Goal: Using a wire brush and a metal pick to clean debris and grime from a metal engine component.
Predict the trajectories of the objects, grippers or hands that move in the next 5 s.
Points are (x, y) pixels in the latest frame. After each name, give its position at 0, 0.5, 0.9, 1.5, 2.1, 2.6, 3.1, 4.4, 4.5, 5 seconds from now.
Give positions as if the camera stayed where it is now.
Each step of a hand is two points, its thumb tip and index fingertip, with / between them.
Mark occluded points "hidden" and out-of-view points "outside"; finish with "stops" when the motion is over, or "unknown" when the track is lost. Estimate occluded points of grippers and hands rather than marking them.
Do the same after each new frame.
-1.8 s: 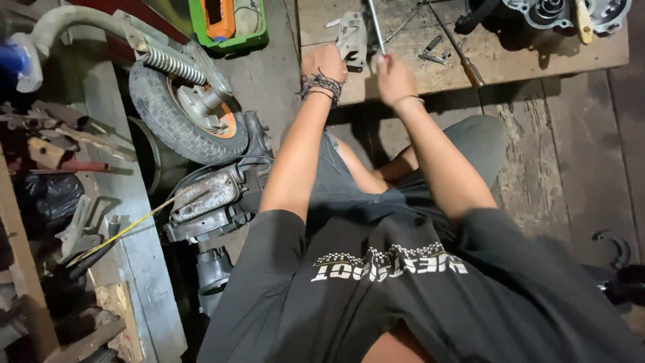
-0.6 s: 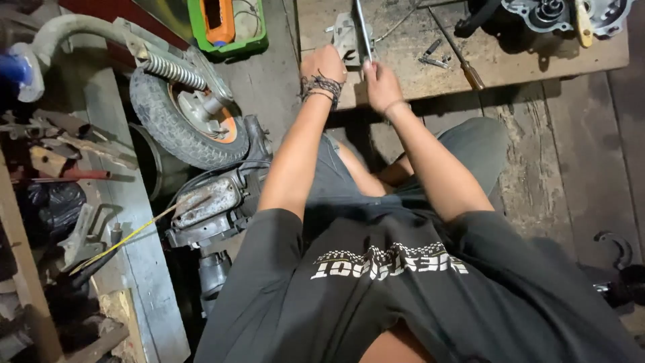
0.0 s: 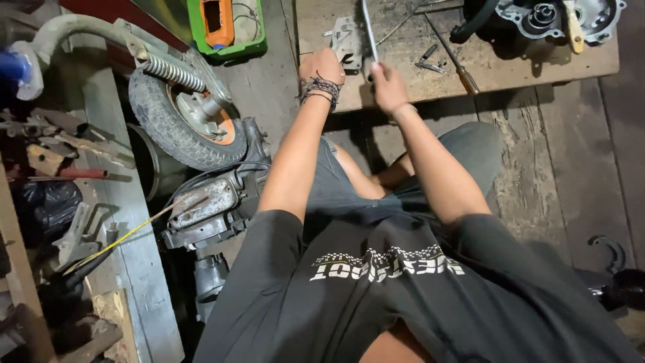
wire brush with red handle: (374, 48) (365, 49) (377, 118) (373, 100) (375, 99) (379, 96) (370, 68) (371, 97) (376, 126) (399, 95)
right hand: (375, 69)/(371, 73) (367, 70)/(368, 82) (383, 130)/(384, 139) (373, 112)/(375, 119) (375, 111)/(379, 119) (378, 108)/(383, 119) (369, 88)/(374, 97) (371, 114)/(371, 119) (383, 137)/(380, 144) (402, 113)/(399, 124)

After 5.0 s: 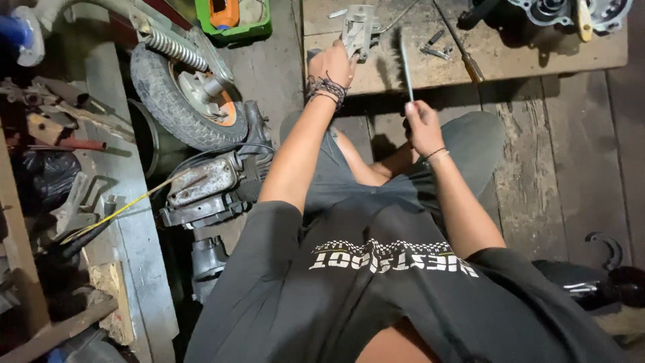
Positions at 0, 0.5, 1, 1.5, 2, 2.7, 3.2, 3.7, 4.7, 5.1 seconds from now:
wire brush with red handle: (409, 86) (420, 49) (372, 22) (402, 35) (416, 41) (389, 37) (413, 44) (401, 54) (405, 38) (380, 39)
grey metal engine component: (358, 31) (358, 51) (357, 53) (359, 54) (370, 68) (365, 63) (367, 67) (367, 72) (367, 63) (363, 67)
left hand: (351, 57)/(336, 54) (344, 67)/(328, 63) (340, 68)/(333, 65) (349, 70)/(338, 74) (348, 85)/(340, 85) (346, 83)/(338, 80) (350, 84)/(340, 83) (351, 86)/(339, 87) (350, 89)/(343, 87) (352, 84)/(342, 84)
right hand: (411, 104)/(407, 115) (431, 63)/(437, 71) (388, 30)/(409, 35) (423, 40)/(438, 46) (434, 48)/(446, 55) (407, 42)/(422, 52) (426, 50)/(442, 58) (414, 58)/(427, 66) (419, 49)/(433, 53) (399, 48)/(413, 54)

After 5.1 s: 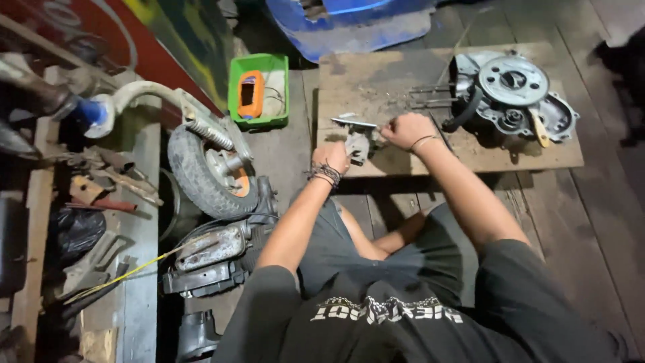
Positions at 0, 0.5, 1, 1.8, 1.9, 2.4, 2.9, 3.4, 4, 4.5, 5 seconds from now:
wire brush with red handle: (370, 125) (370, 130) (372, 124) (398, 117) (387, 116) (399, 120) (381, 120) (384, 110) (402, 97) (386, 101) (375, 111)
left hand: (347, 158)/(339, 158) (341, 158)/(335, 160) (340, 154)/(334, 153) (338, 153)/(332, 150) (338, 152)/(331, 150) (338, 154)/(333, 151) (339, 155)/(335, 152) (334, 152)/(331, 150) (335, 154)/(332, 151) stops
right hand: (386, 132)/(397, 137) (386, 132)/(397, 136) (384, 126)/(400, 127) (409, 118)/(429, 120) (399, 117)/(421, 120) (409, 121)/(428, 122) (388, 122)/(411, 124) (397, 110)/(417, 111) (408, 97)/(418, 98) (391, 104)/(410, 107) (384, 117)/(403, 128)

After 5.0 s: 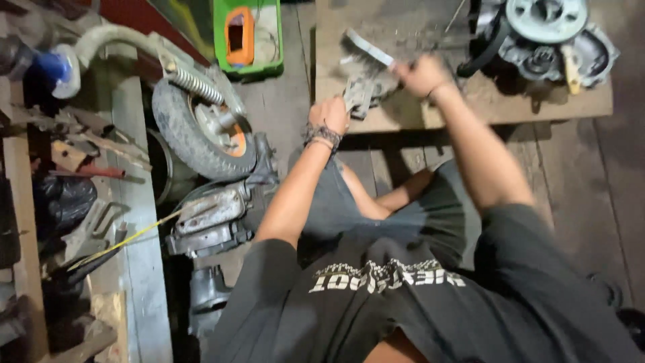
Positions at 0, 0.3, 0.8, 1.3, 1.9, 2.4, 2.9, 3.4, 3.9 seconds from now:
wire brush with red handle: (384, 58) (373, 57) (394, 68) (380, 85) (378, 87) (392, 55) (395, 56) (370, 71) (353, 55)
right hand: (394, 65)/(415, 79) (382, 74)/(392, 86) (396, 82)/(405, 98) (393, 92)/(403, 106) (397, 88)/(406, 100) (401, 70)/(413, 81) (398, 68)/(416, 76) (383, 74)/(399, 77) (363, 61)/(380, 68)

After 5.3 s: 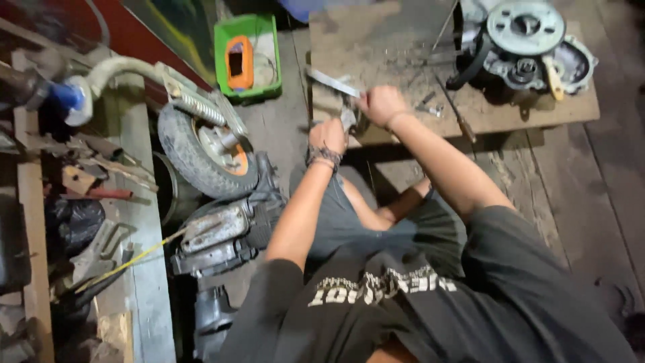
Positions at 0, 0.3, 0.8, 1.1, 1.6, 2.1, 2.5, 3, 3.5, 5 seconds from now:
wire brush with red handle: (349, 90) (354, 101) (363, 72) (356, 82) (372, 75) (414, 72) (421, 74) (420, 115) (411, 144) (389, 95)
grey metal engine component: (349, 115) (351, 117) (352, 111) (352, 110) (358, 115) (351, 107) (348, 109) (336, 95) (335, 101) (356, 104)
left hand: (342, 132)/(334, 132) (346, 134)/(337, 133) (340, 131)/(334, 133) (342, 132)/(336, 133) (342, 130)/(338, 129) (337, 129)/(329, 125) (335, 130)/(327, 126) (334, 115)/(321, 106) (334, 105)/(333, 107) (359, 124)/(345, 92)
right hand: (362, 92)/(370, 100) (372, 99)/(378, 107) (367, 88)/(375, 98) (364, 96)/(373, 104) (375, 83)/(384, 98) (427, 57)/(403, 71) (426, 55)/(422, 63) (425, 125)/(424, 120) (412, 155)/(414, 150) (384, 102)/(392, 102)

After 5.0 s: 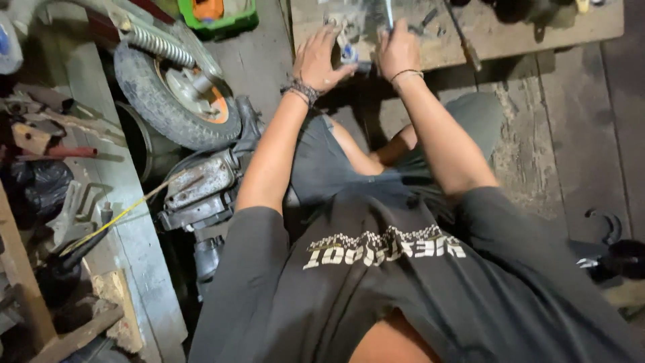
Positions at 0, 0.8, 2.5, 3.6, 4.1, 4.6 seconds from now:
wire brush with red handle: (390, 20) (376, 13) (361, 1) hidden hidden outside
grey metal engine component: (350, 35) (343, 23) (343, 27) stops
left hand: (355, 62)/(336, 21) (356, 57)/(335, 19) (351, 64)/(330, 28) stops
right hand: (384, 30)/(394, 30) (375, 25)/(383, 25) (369, 26)/(383, 13) unknown

